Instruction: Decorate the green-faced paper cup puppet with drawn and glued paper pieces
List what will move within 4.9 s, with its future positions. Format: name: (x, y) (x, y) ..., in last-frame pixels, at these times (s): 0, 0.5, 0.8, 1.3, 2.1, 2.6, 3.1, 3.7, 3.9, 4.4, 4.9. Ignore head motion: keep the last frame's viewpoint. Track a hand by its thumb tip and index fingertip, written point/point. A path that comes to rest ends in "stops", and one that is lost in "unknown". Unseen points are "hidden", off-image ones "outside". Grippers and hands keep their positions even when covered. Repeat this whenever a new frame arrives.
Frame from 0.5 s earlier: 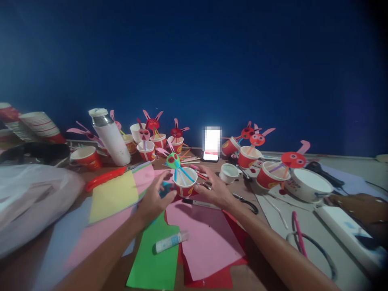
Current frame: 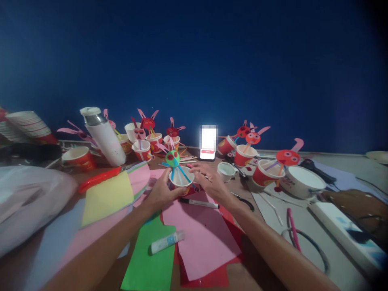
white glue stick: (167, 242) (167, 242) (167, 242) (167, 242) (167, 242) (167, 242) (167, 242) (166, 241) (166, 242) (172, 232) (184, 215)
left hand: (187, 187)/(180, 172) (188, 192)/(183, 176) (193, 190)/(184, 174) (191, 188)/(181, 167) (191, 187)/(181, 169) (189, 189)/(176, 163) (161, 186)/(165, 176) (160, 187)/(167, 181) (163, 187)/(170, 182) (170, 191)/(172, 191) (172, 193)/(171, 194)
right hand: (196, 173)/(188, 173) (189, 175)/(185, 173) (190, 175)/(188, 177) (192, 176)/(192, 178) (191, 176)/(190, 179) (195, 167)/(191, 169) (200, 165)/(195, 164) (184, 234)/(184, 235) (185, 229)/(183, 227) (186, 228)/(186, 228) (198, 216)/(196, 211)

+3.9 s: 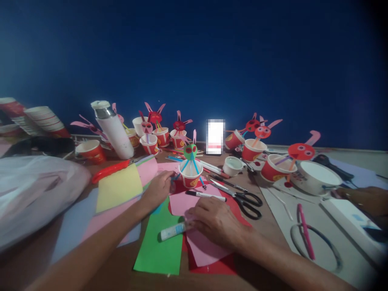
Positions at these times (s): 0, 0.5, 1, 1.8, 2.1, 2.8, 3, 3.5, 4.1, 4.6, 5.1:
white glue stick: (175, 230) (179, 221) (192, 206) (191, 206) (191, 206) hidden hidden hidden (189, 194) (187, 209) (188, 208)
small pink paper cutout: hidden hidden hidden hidden hidden (183, 197) (182, 196) (184, 197) (174, 184) hidden hidden
left hand: (170, 178)/(177, 174) (177, 183)/(180, 183) (179, 185)/(179, 186) (181, 186)/(181, 182) (177, 184)/(179, 183) (183, 198)/(180, 199) (183, 195)/(180, 198) (183, 199)/(184, 196) (173, 183)/(171, 185) (180, 187)/(177, 189) (180, 187)/(177, 187)
right hand: (193, 219)/(191, 217) (194, 218)/(194, 218) (205, 208)/(203, 203) (197, 227)/(195, 227) (195, 221)/(198, 226) (187, 198)/(186, 204) (184, 199)/(185, 202) (187, 197)/(187, 203) (199, 197)/(200, 197) (194, 210)/(200, 212) (189, 203)/(196, 208)

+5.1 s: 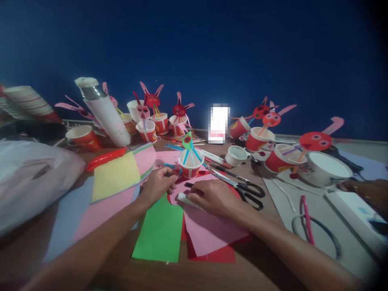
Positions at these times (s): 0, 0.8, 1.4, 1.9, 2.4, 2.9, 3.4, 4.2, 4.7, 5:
green-faced paper cup puppet: (191, 161) (191, 161) (191, 161) (191, 161) (190, 160) (190, 158) (187, 152) (188, 154) (186, 158) (185, 156)
left hand: (179, 177)/(175, 177) (181, 175)/(176, 176) (180, 176)/(180, 175) (181, 175)/(179, 175) (179, 175)/(180, 173) (181, 174)/(181, 173) (186, 175)/(182, 173) (185, 176)/(184, 175) stops
right hand: (188, 194)/(196, 198) (191, 191)/(193, 195) (191, 192)/(193, 195) (192, 191)/(194, 195) (202, 172)/(201, 172) (194, 180)/(190, 183) (189, 177)/(183, 179) (189, 176)/(188, 182) stops

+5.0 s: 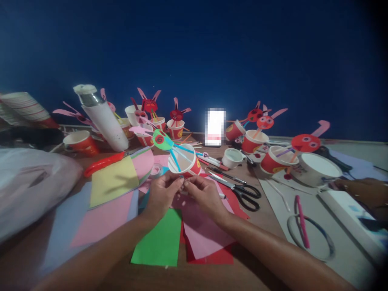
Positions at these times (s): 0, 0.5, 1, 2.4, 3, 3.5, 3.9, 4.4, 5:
green-faced paper cup puppet: (183, 160) (178, 155) (187, 165) (191, 165) (190, 164) stops
white glue stick: hidden (186, 191) (194, 193) stops
left hand: (183, 179)/(183, 180) (176, 174)/(175, 174) (179, 181)/(182, 181) (178, 177)/(182, 176) (173, 172)/(178, 172) (170, 170)/(172, 173) (168, 168)/(171, 169) (175, 175)/(179, 178) (176, 178)/(183, 179)
right hand: (186, 183)/(184, 187) (191, 184)/(190, 191) (192, 188)/(197, 150) (194, 177)/(199, 149) (193, 175)/(197, 150) (194, 172)/(198, 150) (193, 174)/(200, 150) (186, 184)/(184, 183) (192, 182)/(190, 184)

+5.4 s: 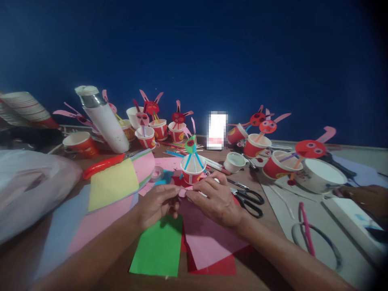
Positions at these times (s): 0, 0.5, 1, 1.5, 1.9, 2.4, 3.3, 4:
paper stack with yellow top sheet: (113, 184) (113, 184) (113, 184) (112, 184) (112, 183) (113, 180) (147, 230) (152, 241)
small pink paper cutout: (182, 193) (174, 183) (134, 166) hidden hidden hidden hidden hidden
left hand: (183, 189)/(184, 195) (174, 181)/(177, 187) (127, 160)/(131, 160) (91, 159)/(94, 157) (91, 162)/(93, 160) (86, 162)/(87, 160) (97, 165)/(101, 162) (179, 185)/(182, 192)
right hand: (195, 194)/(187, 195) (193, 196)/(193, 197) (176, 215)/(181, 219) (124, 203)/(126, 197) (124, 200)/(130, 201) (124, 196)/(129, 198) (170, 267)/(167, 270) (180, 256)/(190, 251)

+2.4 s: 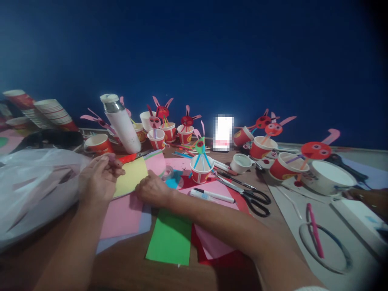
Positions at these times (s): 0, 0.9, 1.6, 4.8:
paper stack with yellow top sheet: (130, 177) (161, 222) (167, 231) (163, 221)
left hand: (110, 160)/(112, 157) (121, 161)/(124, 159) (190, 182)/(192, 188) unknown
right hand: (139, 192)/(143, 194) (182, 256)/(180, 258) (192, 245)/(201, 242) unknown

